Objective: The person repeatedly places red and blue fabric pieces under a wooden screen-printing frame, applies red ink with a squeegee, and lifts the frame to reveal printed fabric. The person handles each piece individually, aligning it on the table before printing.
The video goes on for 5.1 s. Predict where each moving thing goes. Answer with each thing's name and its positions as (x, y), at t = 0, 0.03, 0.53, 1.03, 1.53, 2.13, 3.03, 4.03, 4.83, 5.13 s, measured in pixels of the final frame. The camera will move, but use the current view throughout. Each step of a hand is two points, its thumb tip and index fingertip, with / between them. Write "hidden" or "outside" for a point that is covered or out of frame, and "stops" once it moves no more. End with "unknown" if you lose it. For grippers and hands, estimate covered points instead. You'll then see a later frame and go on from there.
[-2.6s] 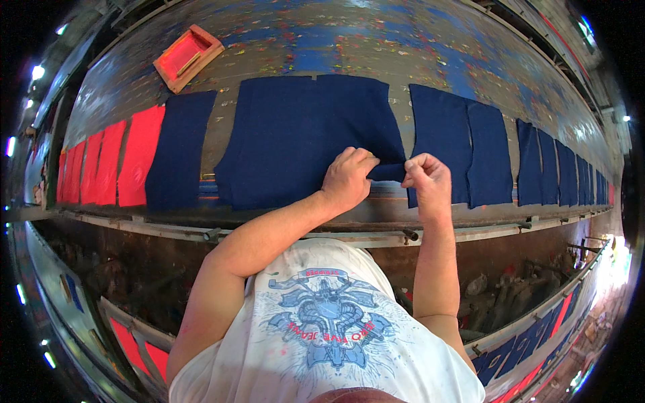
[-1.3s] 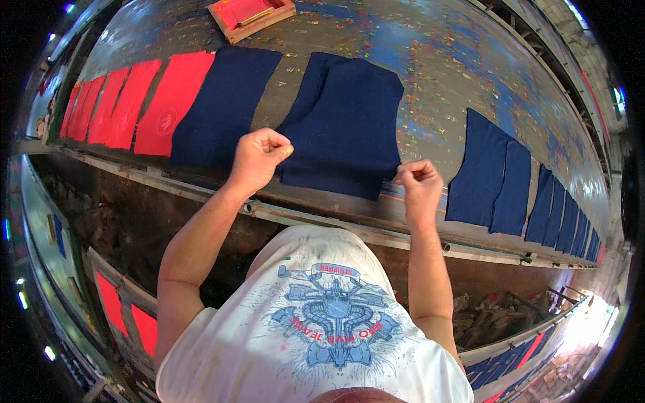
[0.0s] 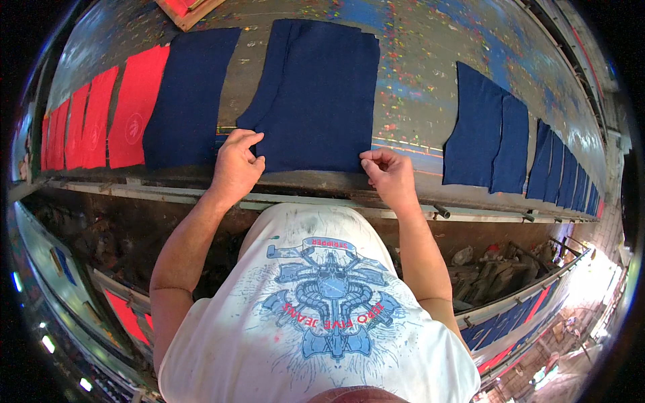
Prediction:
navy blue fabric piece: (322, 99) (323, 99) (321, 94) (325, 99) (324, 96) (353, 79) (444, 42) (408, 98) (409, 105) (404, 110)
left hand: (262, 159)/(261, 136) (262, 159)/(261, 136) (262, 126)/(254, 120) (257, 123)/(250, 122) (256, 118)/(253, 118) (328, 81)/(334, 75) (380, 0)/outside (352, 130)/(350, 107) (354, 142)/(348, 116) (348, 152)/(346, 126)
right hand: (363, 164)/(363, 158) (362, 164)/(363, 158) (362, 165)/(370, 164) (357, 164)/(365, 162) (352, 166)/(356, 161) (345, 148)/(361, 113) (525, 82)/(528, 63) (437, 149)/(434, 142) (440, 154)/(437, 151) (430, 164)/(428, 161)

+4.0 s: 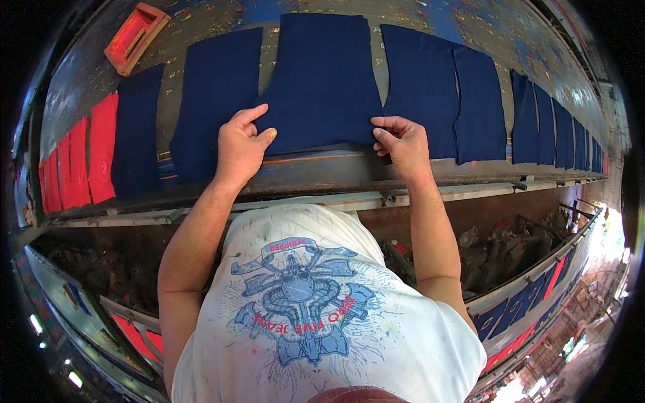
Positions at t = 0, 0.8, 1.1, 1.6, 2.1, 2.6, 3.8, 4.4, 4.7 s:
navy blue fabric piece: (322, 83) (323, 90) (323, 97) stops
left hand: (272, 133)/(268, 110) (273, 144)/(265, 119) (275, 155)/(268, 130) (275, 162)/(268, 134) (240, 156)/(229, 133) (181, 184)/(185, 169) (177, 142)/(182, 135) (191, 163)/(194, 157) (186, 164)/(187, 155)
right hand: (373, 130)/(372, 122) (377, 135)/(374, 132) (373, 149)/(372, 146) (373, 154)/(374, 150) (378, 151)/(382, 148) (309, 168)/(310, 163) (270, 139)/(267, 129) (262, 152)/(267, 145) (267, 154)/(268, 148)

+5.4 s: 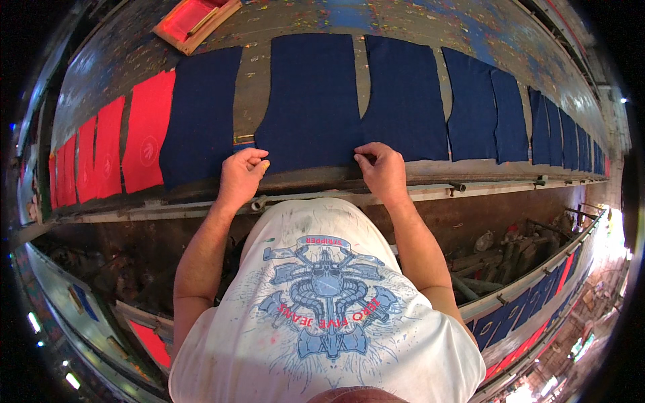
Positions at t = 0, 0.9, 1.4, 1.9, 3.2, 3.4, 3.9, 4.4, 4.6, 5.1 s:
wooden screen-printing frame: (195, 22) (195, 22) (194, 18) (209, 18) (208, 138) (214, 143) (214, 146) (213, 148) (213, 147) (208, 146)
yellow squeegee: (203, 23) (203, 23) (203, 23) (203, 23) (203, 23) (230, 185) (234, 181) (244, 194) (245, 190) (255, 102)
left hand: (265, 163)/(266, 155) (327, 134)/(327, 99) (197, 48)/(186, 41) (190, 29)/(175, 27) (178, 161)/(172, 151) (183, 163)/(177, 154) (186, 167)/(181, 157) (183, 170)/(175, 145) (182, 171)/(175, 143) (177, 166)/(176, 145)
right hand: (359, 156)/(359, 150) (363, 169)/(362, 164) (352, 173)/(349, 166) (305, 215)/(301, 207) (210, 215)/(203, 204) (213, 219)/(202, 202) (208, 202)/(194, 185) (221, 208)/(203, 189) (216, 205)/(204, 185) (215, 115)/(203, 104)

